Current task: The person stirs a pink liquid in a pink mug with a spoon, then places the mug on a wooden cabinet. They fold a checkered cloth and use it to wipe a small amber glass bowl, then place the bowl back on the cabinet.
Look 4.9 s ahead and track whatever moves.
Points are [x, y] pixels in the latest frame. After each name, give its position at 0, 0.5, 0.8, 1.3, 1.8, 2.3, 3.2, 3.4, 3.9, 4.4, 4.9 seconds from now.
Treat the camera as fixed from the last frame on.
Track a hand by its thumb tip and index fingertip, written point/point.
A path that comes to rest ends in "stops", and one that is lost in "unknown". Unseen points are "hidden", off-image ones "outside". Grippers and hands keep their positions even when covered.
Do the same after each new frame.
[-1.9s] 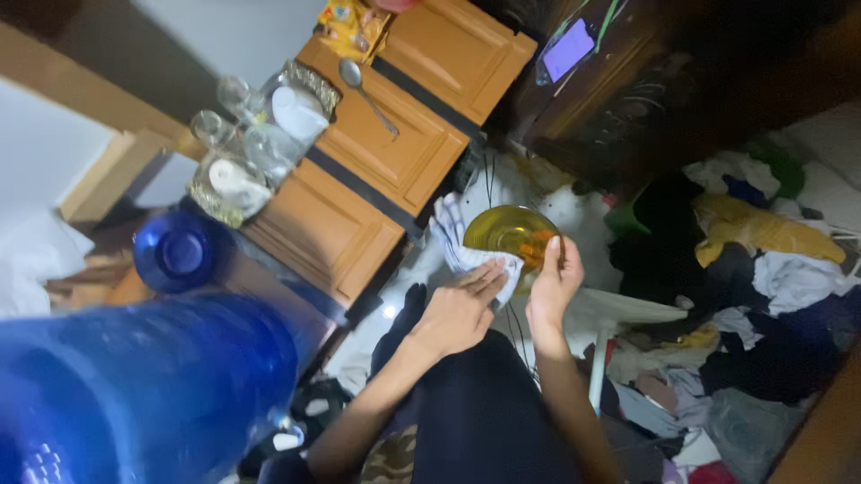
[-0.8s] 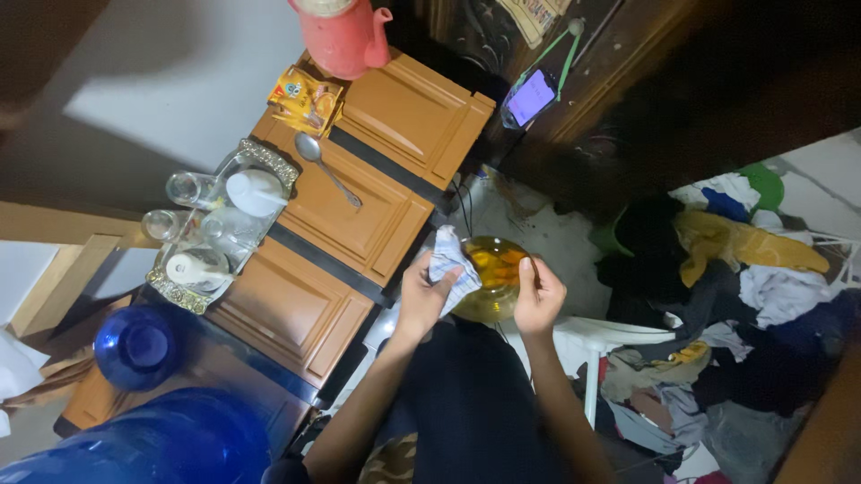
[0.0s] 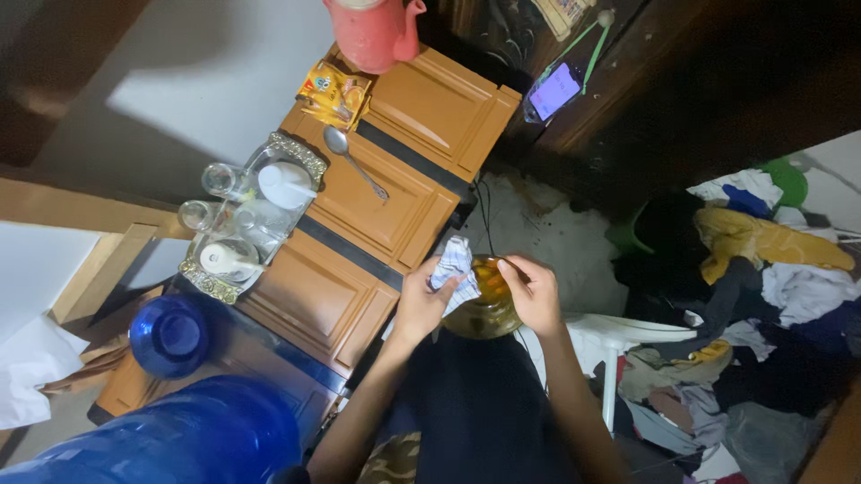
amber glass bowl: [484, 297] [482, 278] [484, 291] [493, 280] [495, 255] [475, 297] [529, 256] [528, 256] [541, 261] [497, 286] [446, 404]
checkered cloth: [456, 273] [448, 276] [457, 269] [459, 273] [458, 273] [450, 264] [491, 260] [495, 274] [505, 273] [458, 305] [407, 407]
left hand: [462, 275]/[459, 264] [456, 275]/[459, 273] [462, 272]/[466, 264] [467, 273]/[470, 270] [466, 270]/[471, 271] [452, 282]/[460, 265] [502, 264]/[495, 254] [504, 272]/[491, 246] [516, 279]/[507, 254] [469, 307]/[466, 294] [421, 410]/[417, 395]
right hand: [501, 261]/[498, 260] [517, 248]/[509, 249] [509, 259]/[506, 255] [523, 253]/[517, 252] [537, 247]/[528, 244] [489, 267]/[484, 262] [550, 224]/[543, 228] [568, 228]/[547, 230] [576, 221]/[564, 228] [530, 247]/[513, 252] [439, 373]/[433, 369]

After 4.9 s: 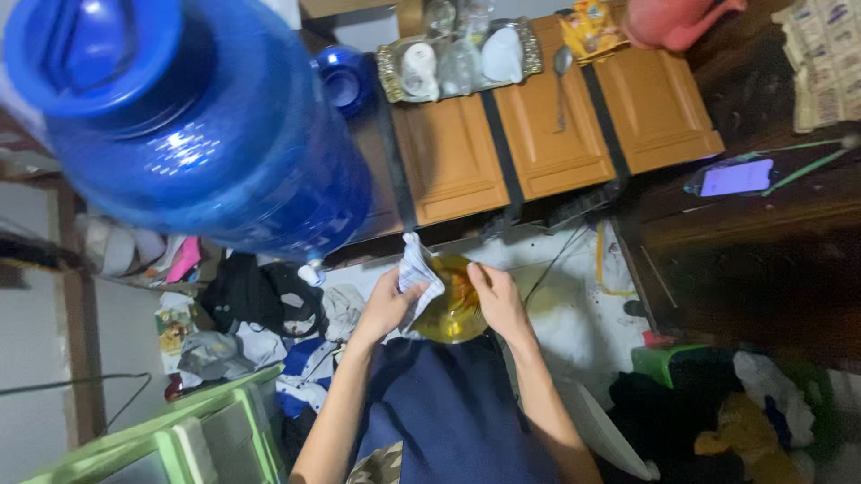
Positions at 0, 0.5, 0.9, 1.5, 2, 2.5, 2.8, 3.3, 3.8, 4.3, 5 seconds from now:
amber glass bowl: [451, 298] [420, 317] [465, 283] [516, 235] [508, 257] [489, 239] [471, 243] [484, 213] [483, 246] [488, 212] [486, 258]
checkered cloth: [418, 278] [387, 311] [427, 279] [474, 251] [473, 236] [451, 240] [438, 232] [449, 231] [456, 221] [453, 230] [459, 227]
left hand: [427, 288]/[431, 278] [396, 315]/[398, 304] [440, 285]/[444, 281] [489, 254]/[490, 253] [479, 250]/[479, 238] [463, 245]/[460, 236] [446, 242]/[441, 227] [458, 229]/[458, 225] [459, 234]/[453, 213] [463, 232]/[445, 211] [457, 240]/[454, 212]
right hand: [472, 267]/[463, 267] [447, 289]/[441, 288] [506, 267]/[484, 265] [555, 214]/[531, 222] [518, 219]/[515, 224] [503, 198]/[503, 210] [482, 205]/[482, 209] [521, 181]/[514, 202] [490, 207]/[488, 207] [522, 181]/[521, 205] [491, 216]/[490, 219]

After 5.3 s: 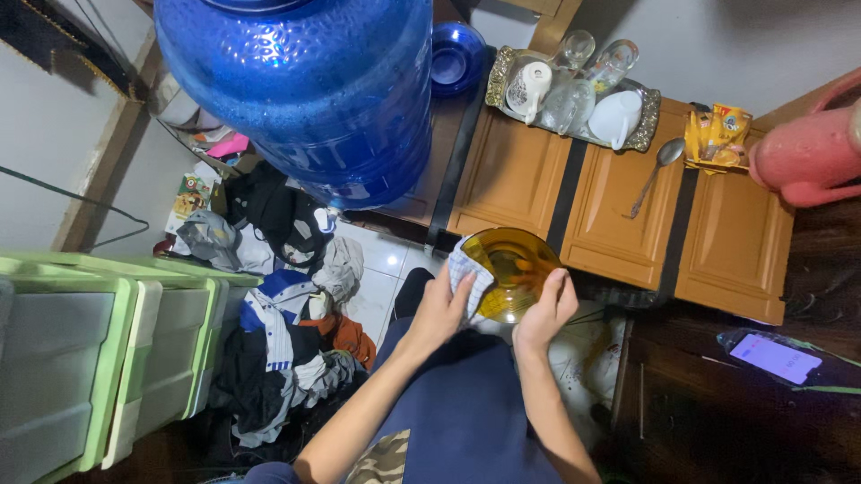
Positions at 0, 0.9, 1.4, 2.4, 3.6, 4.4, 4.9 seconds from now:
amber glass bowl: [507, 274] [499, 286] [502, 302] [483, 289] [513, 291] [496, 318] [447, 279]
checkered cloth: [468, 276] [469, 258] [472, 277] [454, 266] [483, 254] [485, 281] [405, 275]
left hand: [470, 276]/[468, 254] [474, 271]/[468, 243] [470, 288]/[466, 266] [455, 282]/[450, 256] [490, 264]/[487, 246] [485, 295]/[486, 269] [413, 284]/[410, 261]
right hand: [556, 270]/[538, 279] [543, 268]/[525, 270] [537, 268]/[518, 264] [522, 263]/[501, 258] [569, 283]/[555, 277] [522, 289]/[518, 286] [502, 291]/[487, 271]

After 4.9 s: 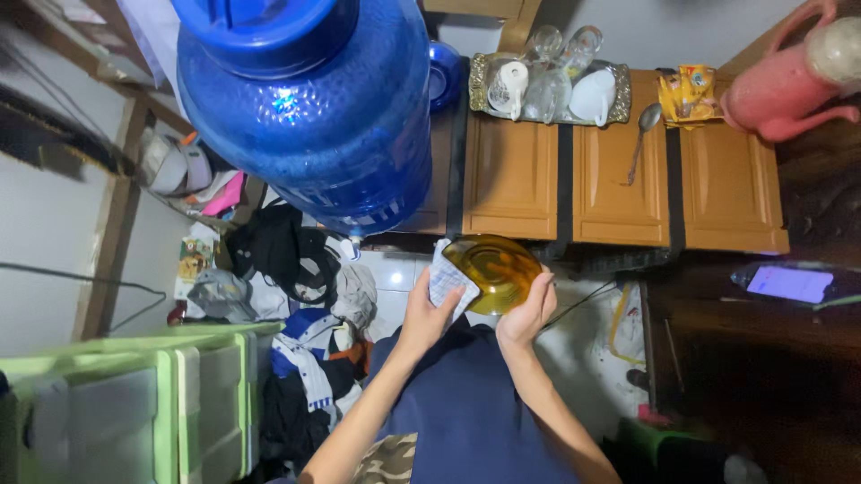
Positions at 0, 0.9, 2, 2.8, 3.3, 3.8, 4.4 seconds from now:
amber glass bowl: [491, 274] [500, 339] [611, 324] [573, 321] [518, 236] [482, 211] [472, 207]
checkered cloth: [451, 280] [489, 301] [584, 302] [561, 287] [482, 227] [447, 206] [437, 194]
left hand: [461, 286]/[452, 266] [479, 309]/[490, 285] [591, 314]/[595, 288] [553, 296]/[567, 272] [489, 227]/[497, 200] [454, 202]/[452, 179] [444, 198]/[437, 178]
right hand: [546, 274]/[526, 259] [552, 324]/[528, 310] [651, 344]/[634, 324] [632, 328]/[615, 319] [559, 265]/[550, 244] [525, 233]/[520, 209] [527, 217]/[517, 204]

